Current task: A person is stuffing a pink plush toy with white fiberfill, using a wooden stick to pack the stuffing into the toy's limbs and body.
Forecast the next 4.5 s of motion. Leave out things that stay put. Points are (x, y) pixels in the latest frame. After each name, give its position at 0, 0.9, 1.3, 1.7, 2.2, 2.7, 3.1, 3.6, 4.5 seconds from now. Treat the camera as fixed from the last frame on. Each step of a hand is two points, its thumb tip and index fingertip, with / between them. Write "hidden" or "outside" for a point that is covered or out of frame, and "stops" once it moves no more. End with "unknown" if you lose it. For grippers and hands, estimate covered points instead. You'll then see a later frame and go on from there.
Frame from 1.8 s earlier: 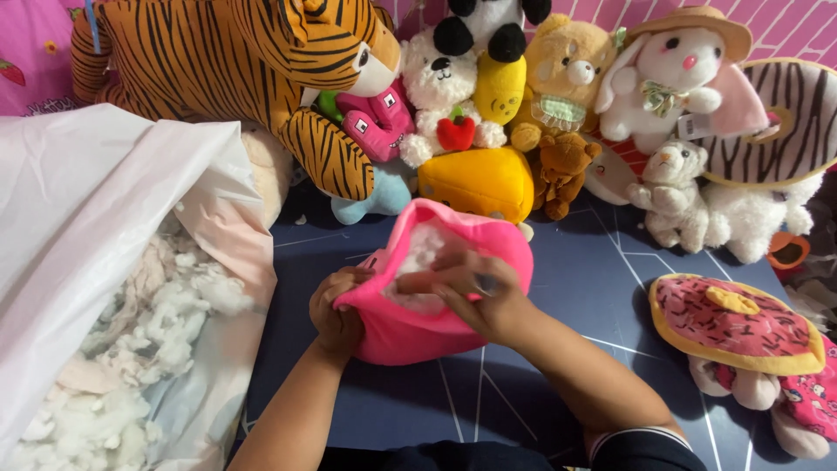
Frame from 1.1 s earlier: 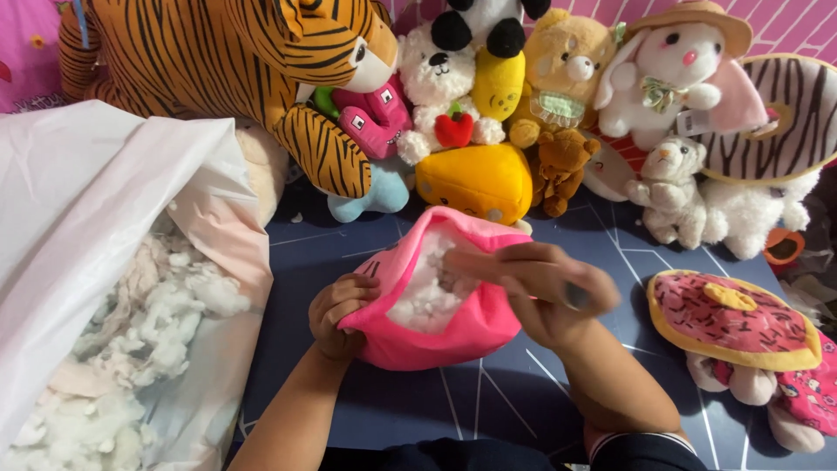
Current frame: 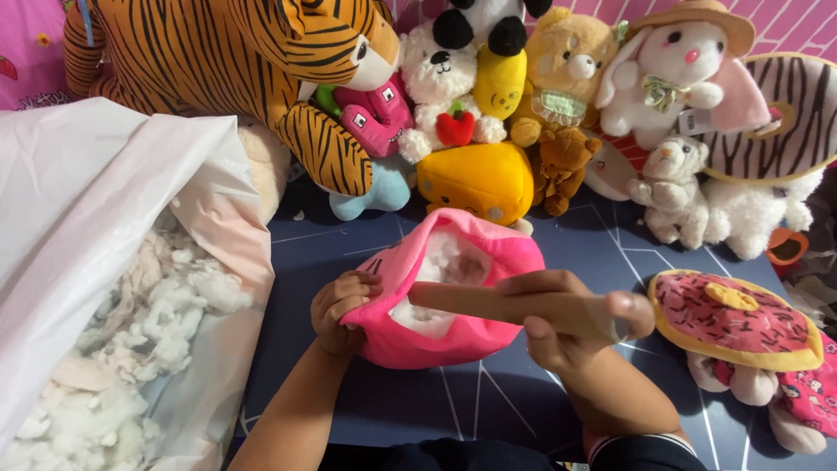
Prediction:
wooden stick: (513, 306) (455, 258) (436, 295) (519, 327) (472, 342) (468, 339) (448, 334) (454, 372) (451, 388)
right hand: (514, 320)/(510, 297) (442, 267)/(453, 241) (429, 298)/(431, 282) (516, 346)/(533, 317) (452, 365)/(467, 329) (465, 358)/(458, 316) (437, 349)/(417, 314) (458, 417)/(470, 403) (520, 451)/(512, 453)

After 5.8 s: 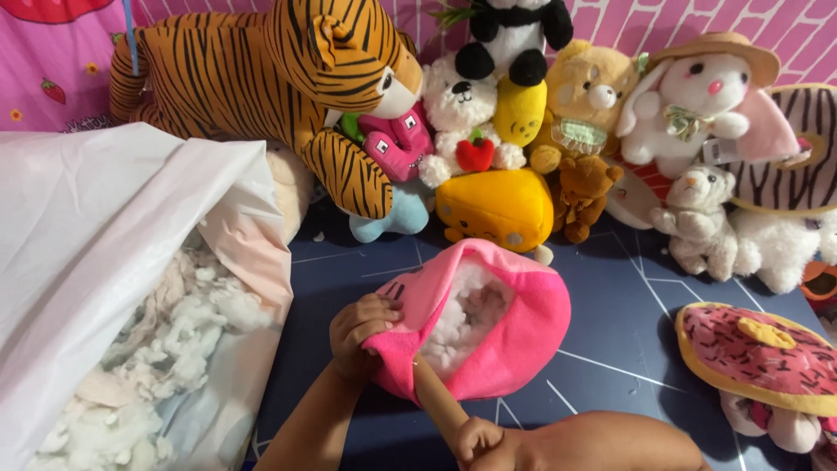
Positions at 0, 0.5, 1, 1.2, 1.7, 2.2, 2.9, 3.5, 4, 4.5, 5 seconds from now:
wooden stick: (451, 419) (474, 386) (496, 328) (495, 318) (486, 306) (476, 324) (539, 335) (578, 333) (553, 350) (528, 312) (547, 291)
left hand: (379, 348)/(389, 326) (376, 350)/(385, 328) (378, 366)/(394, 332) (372, 357)/(390, 325) (376, 371)/(392, 334) (378, 360)/(394, 328) stops
right hand: (478, 468)/(472, 462) (484, 461)/(482, 428) (451, 321)/(475, 305) (499, 312)/(503, 315) (469, 293)/(471, 298) (463, 317)/(475, 322) (565, 333)/(567, 332) (602, 326)/(599, 323) (591, 383)/(575, 374) (521, 305)/(529, 303) (549, 279)/(550, 272)

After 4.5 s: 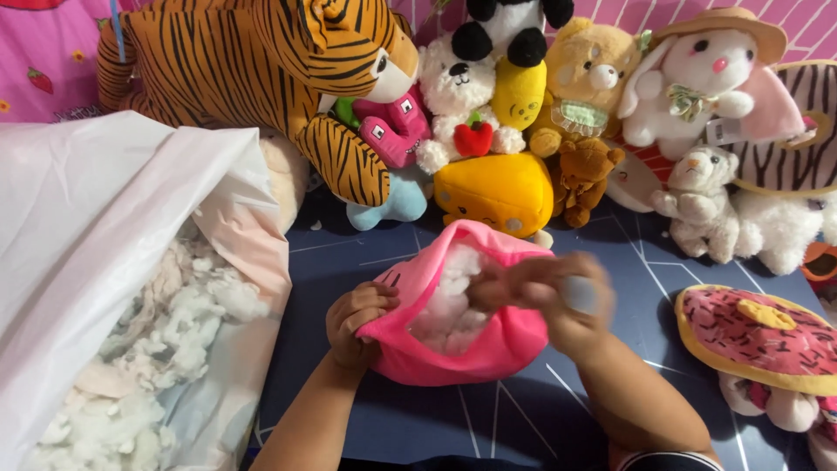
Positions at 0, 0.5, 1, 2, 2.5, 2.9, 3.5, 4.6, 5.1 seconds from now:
wooden stick: (526, 292) (545, 271) (464, 308) (467, 305) (478, 264) (517, 314) (479, 291) (479, 287) (474, 323)
right hand: (518, 284)/(527, 282) (547, 259)/(548, 252) (468, 310)/(477, 314) (456, 306)/(470, 308) (465, 274)/(468, 264) (572, 315)/(580, 320) (483, 277)/(497, 283) (478, 278)/(478, 274) (514, 258)/(450, 274)

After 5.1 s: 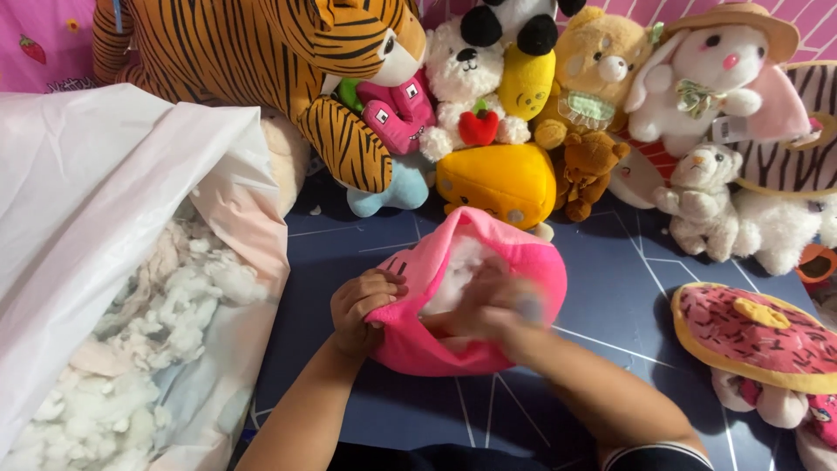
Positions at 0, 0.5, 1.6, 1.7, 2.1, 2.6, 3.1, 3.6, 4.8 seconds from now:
wooden stick: (476, 318) (482, 326) (501, 263) (504, 259) (519, 279) (526, 298) (515, 329) (510, 326) (512, 256)
right hand: (518, 255)/(453, 268) (506, 320)/(506, 332) (492, 251)/(499, 250) (496, 247)/(503, 255) (515, 249)/(518, 262) (525, 262)/(525, 269) (588, 344)/(585, 348) (544, 346)/(545, 350) (502, 242)/(514, 250)

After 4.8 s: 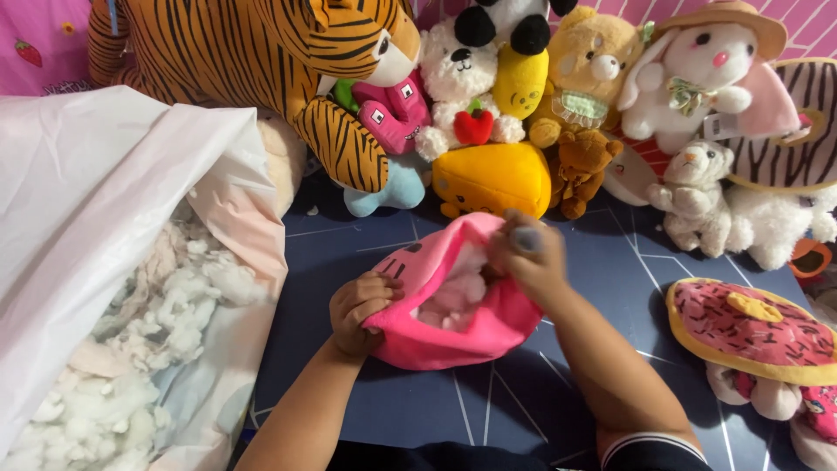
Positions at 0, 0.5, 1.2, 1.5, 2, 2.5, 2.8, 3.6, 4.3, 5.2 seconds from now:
wooden stick: (507, 254) (509, 270) (506, 250) (547, 272) (609, 316) (581, 283) (500, 263) (514, 265) (586, 300) (463, 299)
left hand: (379, 336)/(392, 300) (384, 335)/(397, 301) (374, 326)/(389, 294) (375, 327)/(389, 295) (377, 321)/(387, 298) (377, 331)/(391, 297) (379, 327)/(390, 294) (372, 317)/(384, 283) (381, 319)/(391, 295) (379, 319)/(394, 289)
right hand: (497, 240)/(509, 247) (493, 265)/(500, 263) (499, 235)/(509, 240) (590, 264)/(595, 273) (698, 348)/(689, 347) (635, 284)/(632, 303) (523, 243)/(535, 267) (539, 248)/(556, 262) (598, 313)/(649, 328) (446, 301)/(459, 307)

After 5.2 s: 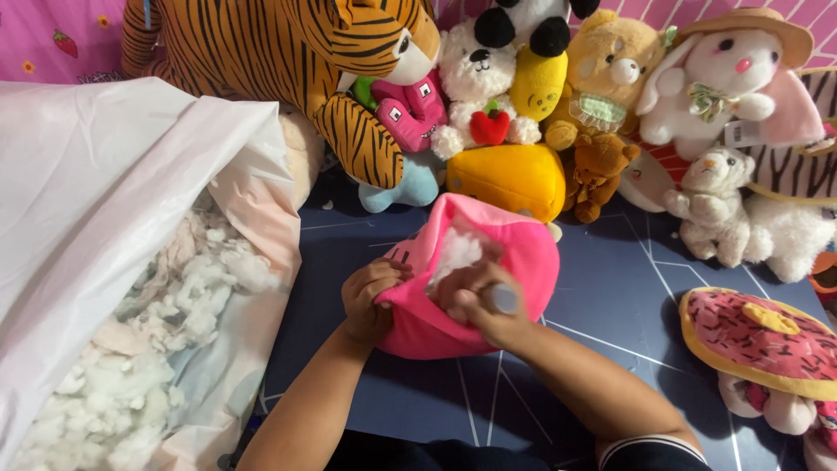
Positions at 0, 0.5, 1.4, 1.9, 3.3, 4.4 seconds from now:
wooden stick: (471, 296) (467, 288) (477, 296) (500, 283) (542, 262) (559, 265)
left hand: (388, 312)/(404, 284) (394, 306)/(404, 279) (398, 295)/(410, 276) (392, 298)/(407, 274) (395, 314)/(407, 286) (404, 324)/(414, 294)
right hand: (455, 297)/(467, 304) (466, 286)/(475, 294) (477, 309)/(490, 309) (521, 272)/(531, 279) (534, 248)/(544, 259) (558, 250)/(564, 278)

